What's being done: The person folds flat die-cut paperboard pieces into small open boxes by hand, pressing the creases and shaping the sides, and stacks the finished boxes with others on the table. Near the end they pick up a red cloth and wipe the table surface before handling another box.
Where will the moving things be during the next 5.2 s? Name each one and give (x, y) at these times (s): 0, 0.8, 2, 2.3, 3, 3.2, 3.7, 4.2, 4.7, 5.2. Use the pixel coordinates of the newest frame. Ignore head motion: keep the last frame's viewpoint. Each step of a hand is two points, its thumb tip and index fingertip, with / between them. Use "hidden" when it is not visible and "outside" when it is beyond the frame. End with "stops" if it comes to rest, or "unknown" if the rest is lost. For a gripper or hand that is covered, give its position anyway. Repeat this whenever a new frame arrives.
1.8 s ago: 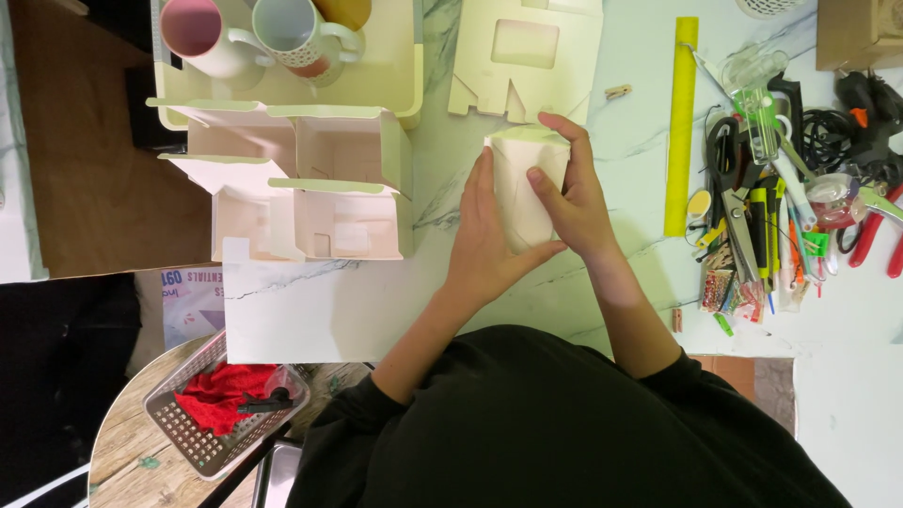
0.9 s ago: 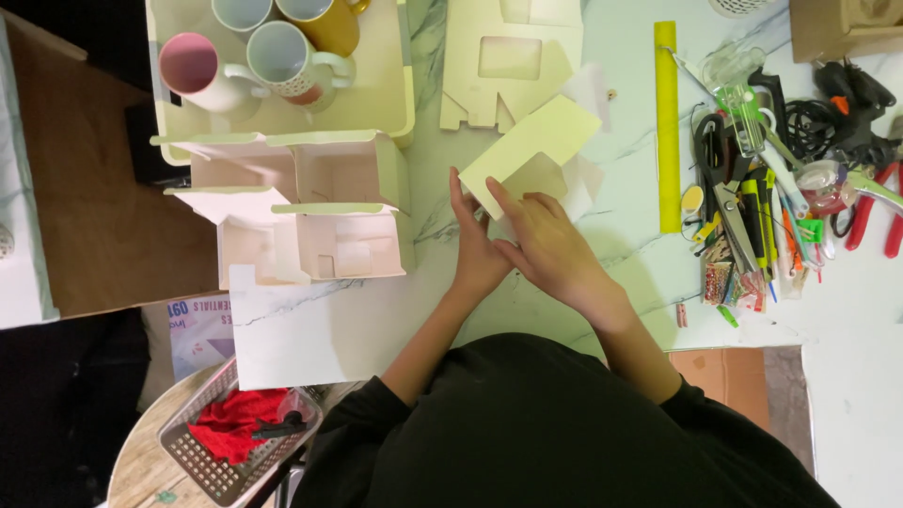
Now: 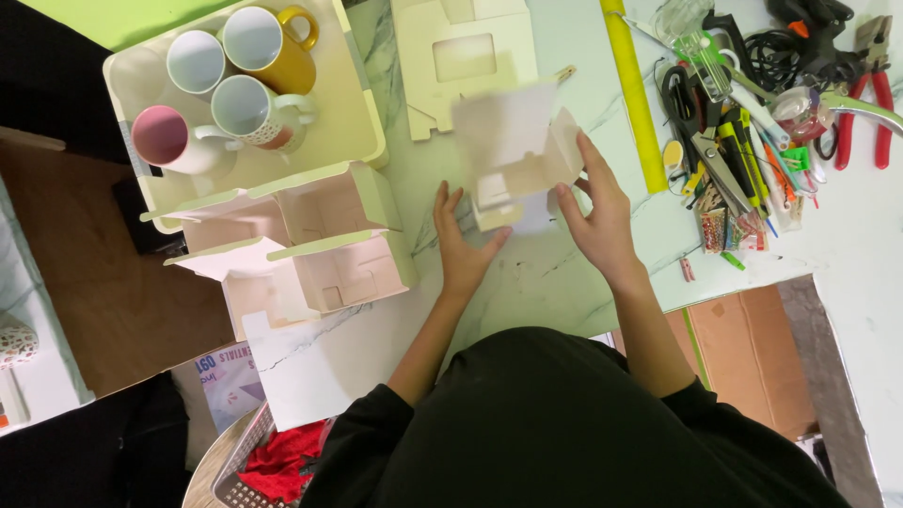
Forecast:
cream paperboard box: (516, 155) (491, 238) (203, 359) (200, 359) (214, 338) stops
cream paperboard box: (464, 56) (464, 56) (464, 56) (464, 56) (464, 56) (464, 56) (464, 56) (423, 58) (438, 88) (441, 134)
left hand: (509, 230)/(454, 188) (444, 259)/(425, 222) (198, 393)/(183, 380) (192, 393)/(153, 395) (337, 342)/(324, 335) (392, 281)/(390, 267) (443, 163)/(433, 135) (418, 138)/(384, 113) (400, 147)/(354, 124) (413, 170)/(333, 123)
right hand: (558, 187)/(582, 135) (523, 279)/(515, 191) (248, 381)/(215, 353) (251, 379)/(229, 346) (341, 333)/(311, 312) (393, 272)/(372, 244) (456, 152)/(451, 124) (439, 138)/(423, 86) (434, 143)/(429, 91) (440, 180)/(430, 87)

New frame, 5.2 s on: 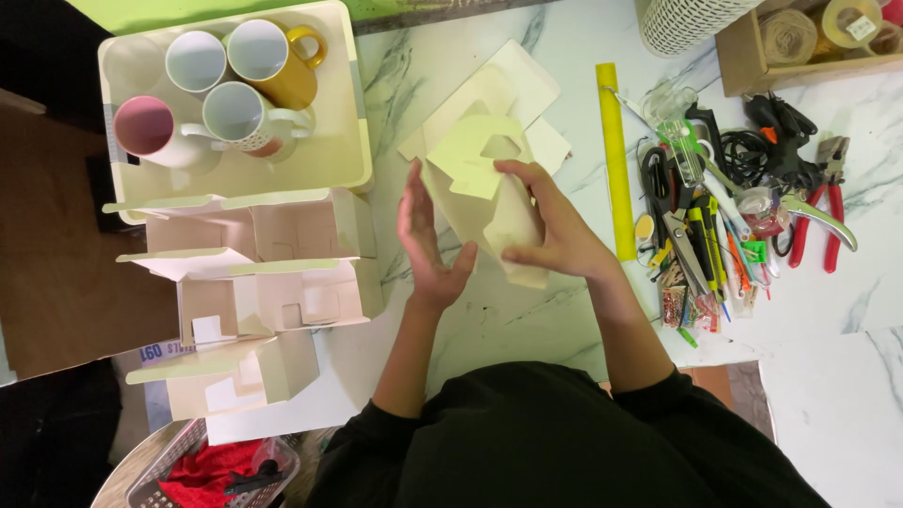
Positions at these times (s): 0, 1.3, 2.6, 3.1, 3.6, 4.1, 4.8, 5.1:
cream paperboard box: (484, 190) (525, 263) (535, 238) (532, 239) (532, 249) (536, 241) (536, 246) (520, 245)
left hand: (473, 238)/(409, 188) (474, 296)/(495, 238) (519, 259)/(510, 215) (525, 286)/(504, 208) (534, 332)/(499, 210) (537, 317)/(517, 213) (530, 278)/(523, 212) (530, 278)/(522, 211)
right hand: (499, 253)/(503, 164) (574, 238)/(534, 200) (588, 212)/(547, 188) (585, 215)/(533, 185) (583, 217)/(530, 186) (591, 208)/(546, 194) (593, 204)/(540, 209) (548, 229)/(551, 210)

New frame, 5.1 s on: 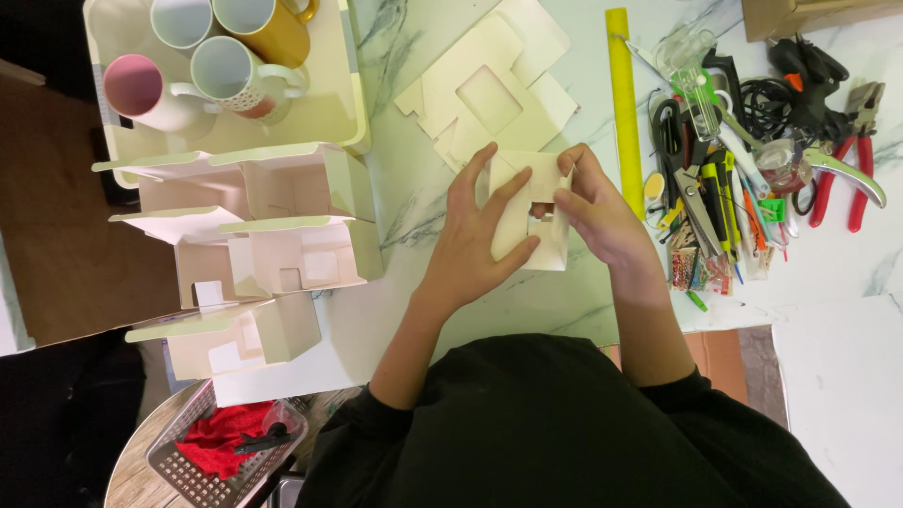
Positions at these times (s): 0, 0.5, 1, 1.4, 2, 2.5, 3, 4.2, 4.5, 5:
cream paperboard box: (531, 210) (540, 213) (538, 213) (534, 211) (532, 203) (505, 211) (459, 193) (356, 330) (321, 310) (295, 308)
left hand: (537, 243)/(528, 171) (543, 252)/(537, 178) (533, 250)/(528, 177) (531, 249)/(523, 173) (528, 245)/(497, 160) (514, 250)/(436, 168) (441, 243)/(389, 201) (354, 332)/(315, 325) (348, 323)/(290, 324) (353, 337)/(307, 332)
right hand: (557, 190)/(560, 170) (535, 205)/(556, 170) (530, 202)/(549, 174) (533, 210)/(544, 165) (529, 220)/(547, 132) (517, 222)/(529, 141) (468, 286)/(444, 279) (404, 348)/(401, 275) (371, 332)/(374, 266) (353, 321)/(359, 261)

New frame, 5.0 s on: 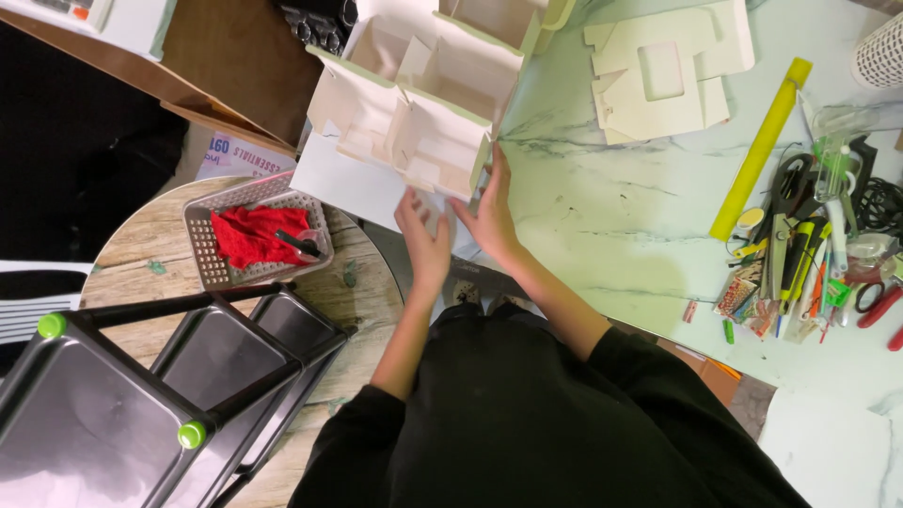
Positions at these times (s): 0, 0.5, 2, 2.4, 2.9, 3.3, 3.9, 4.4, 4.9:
cream paperboard box: (663, 71) (663, 71) (684, 83) (683, 76) (670, 132) (680, 144) (672, 139) (677, 128) (667, 134)
left hand: (444, 214)/(410, 187) (530, 229)/(537, 214) (623, 131)/(625, 88) (623, 130)/(614, 69) (655, 172)/(657, 45) (659, 198)/(698, 98) (655, 179)/(696, 94) (668, 172)/(695, 85) (643, 159)/(686, 90)
right hand: (451, 202)/(499, 148) (534, 217)/(576, 165) (656, 101)/(701, 62) (696, 108)/(746, 39) (739, 129)/(690, 81) (768, 113)/(727, 75) (749, 128)/(707, 95) (711, 163)/(727, 82) (712, 130)/(715, 78)

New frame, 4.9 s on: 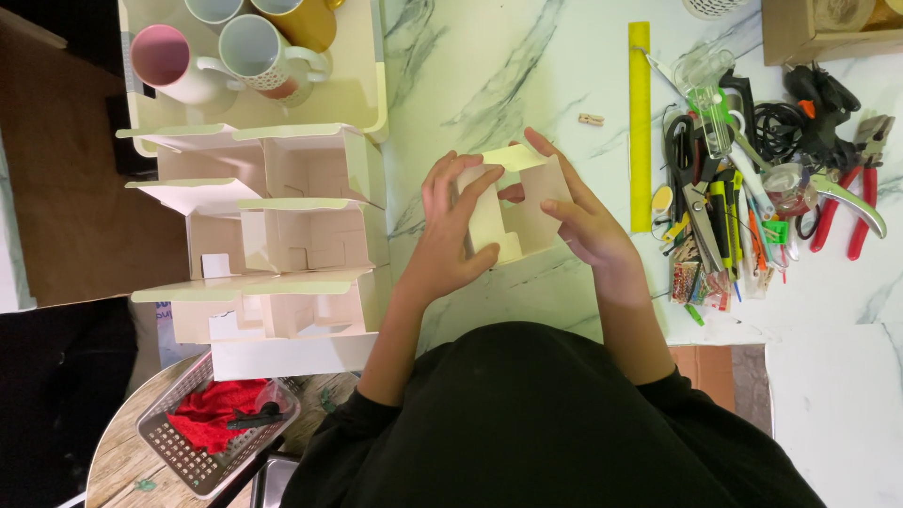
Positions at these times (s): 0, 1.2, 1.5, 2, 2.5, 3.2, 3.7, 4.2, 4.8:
cream paperboard box: (514, 202) (495, 200) (490, 204) (484, 203) (483, 202) (480, 208) (481, 213) stops
left hand: (495, 249)/(500, 174) (515, 236)/(498, 170) (511, 239)/(492, 165) (515, 238)/(493, 167) (508, 238)/(493, 169) (508, 238)/(490, 170) (503, 244)/(495, 176) (508, 248)/(506, 184) (507, 250)/(507, 190)
right hand: (541, 206)/(530, 135) (500, 209)/(504, 174) (504, 203)/(502, 176) (500, 202)/(506, 166) (509, 203)/(505, 168) (502, 189)/(522, 138) (506, 198)/(517, 145) (512, 203)/(513, 157) (515, 206)/(514, 165)

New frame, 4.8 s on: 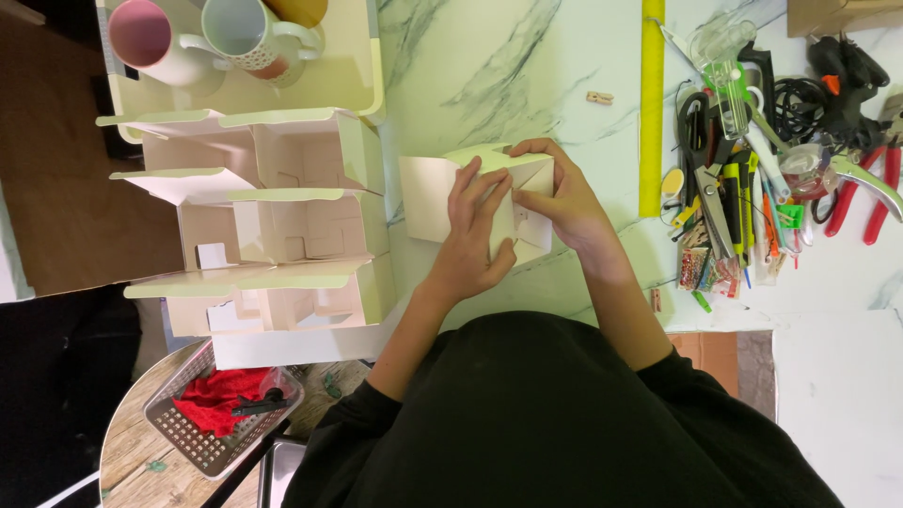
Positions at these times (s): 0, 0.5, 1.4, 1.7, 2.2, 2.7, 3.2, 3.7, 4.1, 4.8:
cream paperboard box: (487, 202) (487, 197) (463, 131) (466, 146) (445, 152) (411, 135) stops
yellow ruler: (652, 107) (652, 107) (652, 107) (652, 107) (652, 107) (652, 107) (679, 90) (669, 97) (667, 90) (696, 70)
left hand: (508, 243)/(508, 181) (514, 229)/(464, 160) (450, 201)/(410, 166) (431, 200)/(406, 172) (424, 218)/(388, 197) (484, 220)/(489, 210) (594, 218)/(605, 203) (644, 238)/(661, 195) (645, 235)/(664, 193) (408, 344)/(395, 314)
right hand: (517, 197)/(516, 154) (524, 190)/(523, 122) (471, 251)/(442, 228) (502, 200)/(489, 181) (472, 199)/(466, 157) (498, 195)/(493, 153) (636, 139)/(634, 121) (679, 181)/(693, 149) (685, 182)/(694, 154) (430, 328)/(407, 307)

